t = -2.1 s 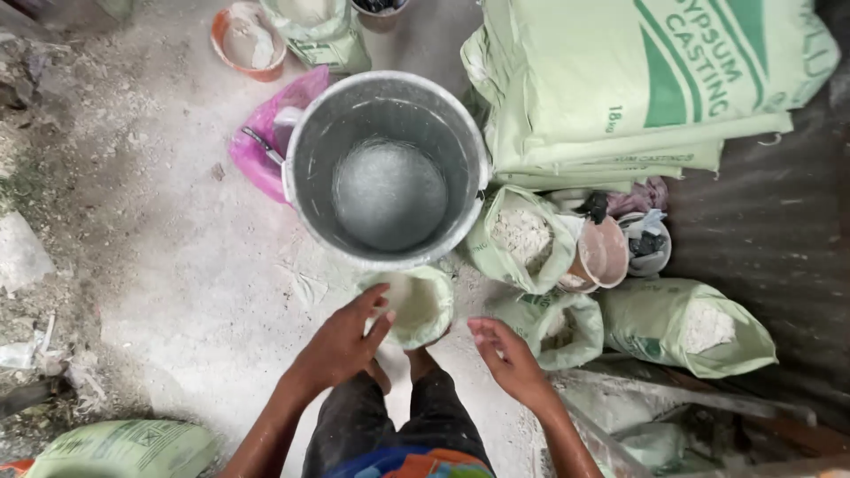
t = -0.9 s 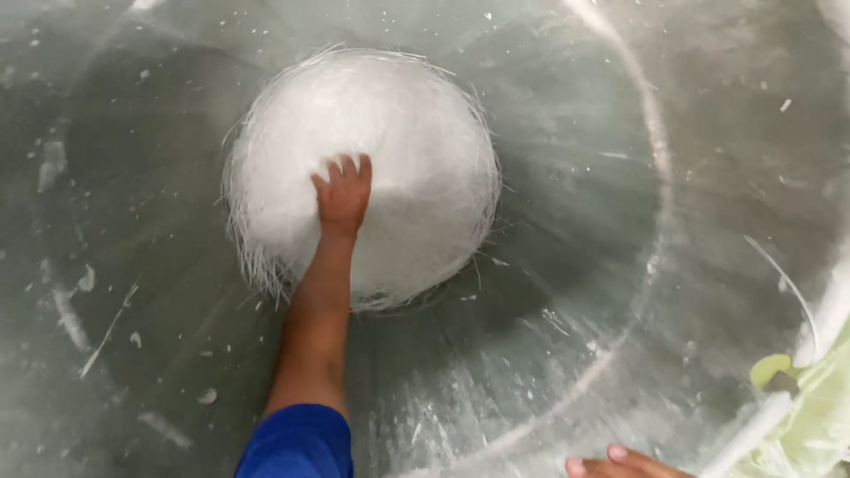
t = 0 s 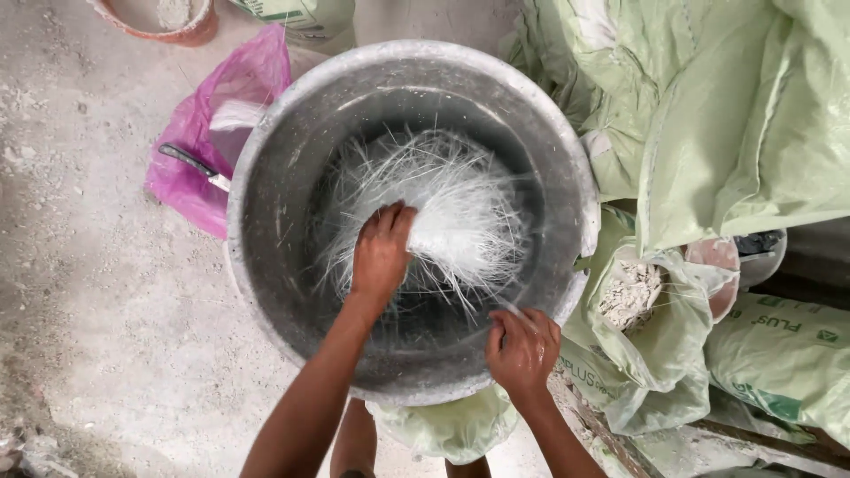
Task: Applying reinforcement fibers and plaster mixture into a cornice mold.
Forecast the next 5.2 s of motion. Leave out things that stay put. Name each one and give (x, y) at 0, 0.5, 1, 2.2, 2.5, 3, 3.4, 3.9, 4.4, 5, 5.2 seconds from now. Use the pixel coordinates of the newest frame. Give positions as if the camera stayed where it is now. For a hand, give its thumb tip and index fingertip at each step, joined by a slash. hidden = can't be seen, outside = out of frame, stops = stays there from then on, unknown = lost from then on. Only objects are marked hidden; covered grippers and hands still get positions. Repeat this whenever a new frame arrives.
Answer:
bundle of white reinforcement fibers: (452, 219) (447, 223) (444, 255) (544, 249) (559, 284) (767, 169) hidden outside outside outside outside
left hand: (399, 238)/(411, 207) (389, 237)/(398, 207) (408, 224)/(417, 215) (500, 335)/(459, 139) (522, 369)/(526, 228) (472, 298)/(477, 265) (398, 235)/(375, 192) outside outside outside outside
right hand: (503, 319)/(493, 314) (517, 329)/(510, 326) (471, 363)/(490, 254) (505, 254)/(495, 222) (514, 269)/(498, 208) (718, 216)/(751, 94) unknown

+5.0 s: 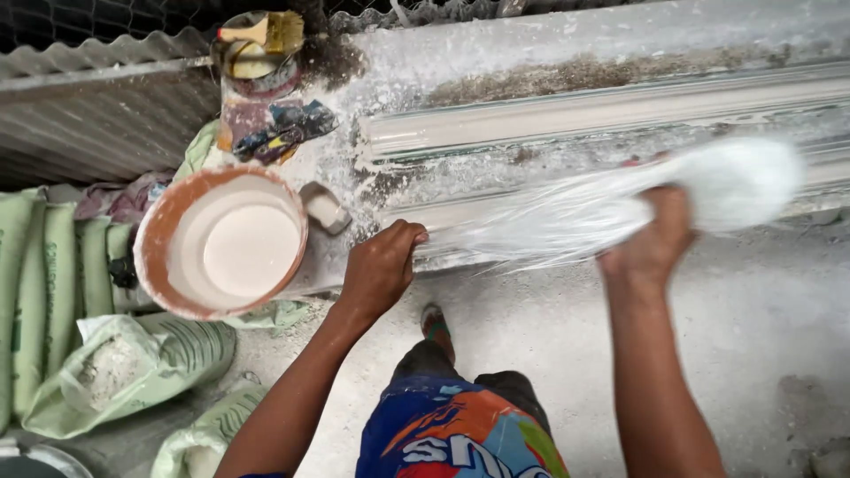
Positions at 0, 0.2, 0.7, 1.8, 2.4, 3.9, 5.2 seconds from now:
bundle of white reinforcement fibers: (644, 202) (722, 175) (650, 161) (689, 153) (701, 182) (833, 113) outside
left hand: (413, 238)/(420, 238) (381, 227)/(386, 218) (468, 215)/(475, 209) (467, 230)/(474, 231) (519, 230)/(535, 227) (558, 217)/(563, 215) (624, 211)/(623, 212)
right hand: (659, 186)/(658, 184) (796, 165)/(779, 119) (629, 159)/(650, 129) (669, 139)/(672, 129) (669, 162)/(690, 148) outside/(823, 116) outside

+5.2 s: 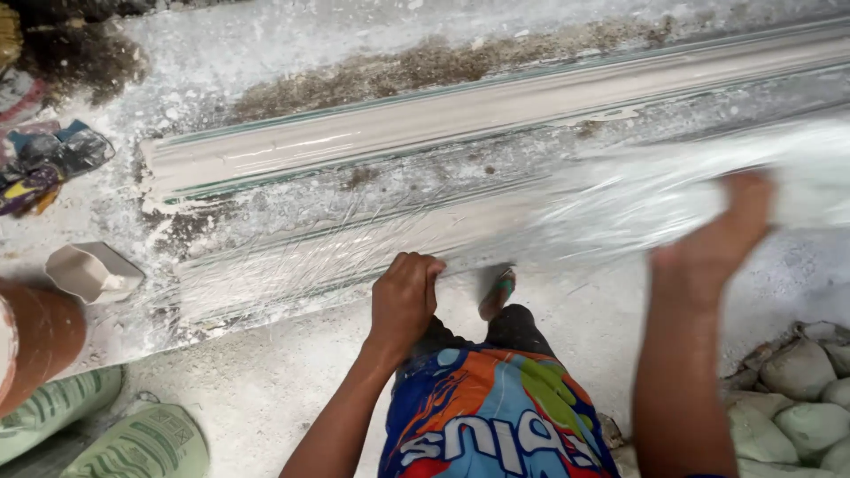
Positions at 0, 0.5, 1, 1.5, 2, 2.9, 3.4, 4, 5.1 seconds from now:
bundle of white reinforcement fibers: (711, 183) (675, 180) (737, 151) outside outside outside outside outside outside
left hand: (441, 266)/(439, 267) (522, 265)/(527, 253) (593, 224)/(582, 211) (522, 230)/(501, 228) (593, 214)/(584, 212) (682, 201)/(665, 189) (624, 209)/(592, 195) (669, 188)/(643, 189) (734, 165)/(723, 156)
right hand: (723, 189)/(732, 190) (643, 201)/(651, 194) (746, 158)/(739, 152) outside outside outside outside outside outside

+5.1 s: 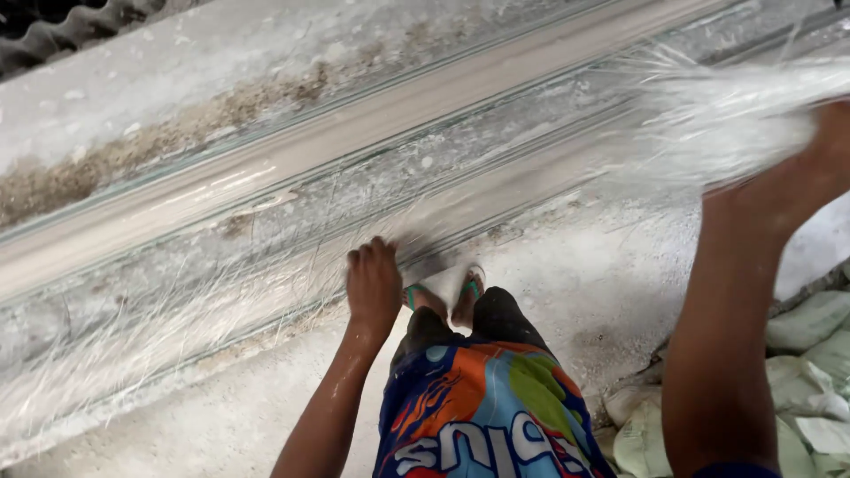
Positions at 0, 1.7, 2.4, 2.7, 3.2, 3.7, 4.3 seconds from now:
bundle of white reinforcement fibers: (737, 117) (781, 93) (727, 90) (752, 78) outside outside outside
left hand: (397, 255)/(385, 246) (560, 200)/(564, 189) (618, 154)/(610, 165) (677, 139)/(665, 157) (596, 160)/(578, 158) (708, 129)/(706, 131) (802, 97)/(761, 94)
right hand: (744, 113)/(787, 86) (773, 130)/(772, 116) (742, 91)/(776, 69) (755, 81)/(763, 74) outside (823, 81)/(846, 33) outside

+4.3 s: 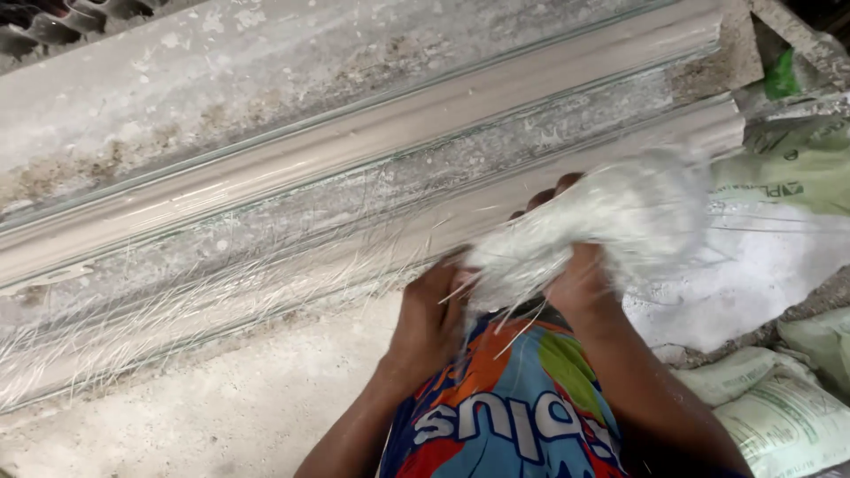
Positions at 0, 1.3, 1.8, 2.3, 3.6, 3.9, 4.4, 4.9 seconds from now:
bundle of white reinforcement fibers: (598, 223) (781, 105) (841, 124) outside outside outside outside outside
left hand: (458, 275)/(461, 248) (613, 235)/(619, 229) (654, 212)/(636, 197) (592, 202)/(556, 186) (596, 215)/(575, 200) (835, 167)/(835, 163) (644, 179)/(616, 157) (815, 132)/(797, 139)
right hand: (565, 229)/(580, 183) (707, 130)/(737, 85) outside/(828, 91) outside outside outside outside outside

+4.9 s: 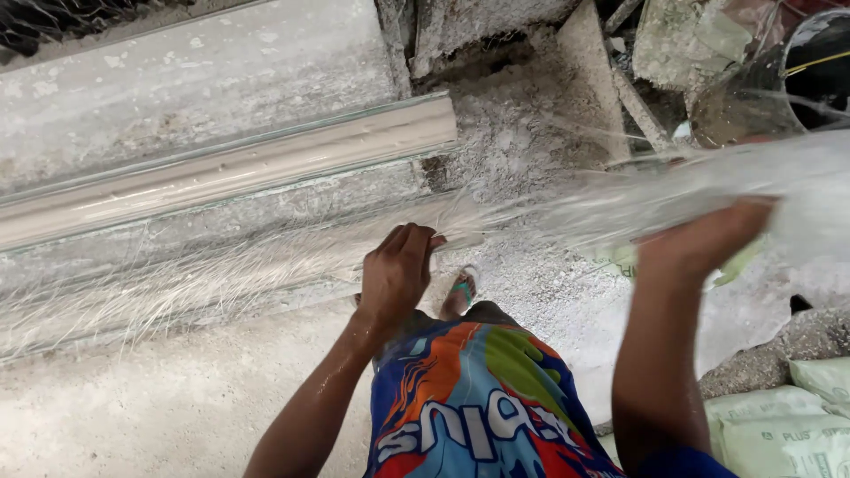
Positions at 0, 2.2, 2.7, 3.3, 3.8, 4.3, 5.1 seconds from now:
bundle of white reinforcement fibers: (730, 193) hidden (21, 418) outside outside outside outside
left hand: (443, 239)/(436, 244) (199, 367)/(225, 382) outside outside outside outside outside

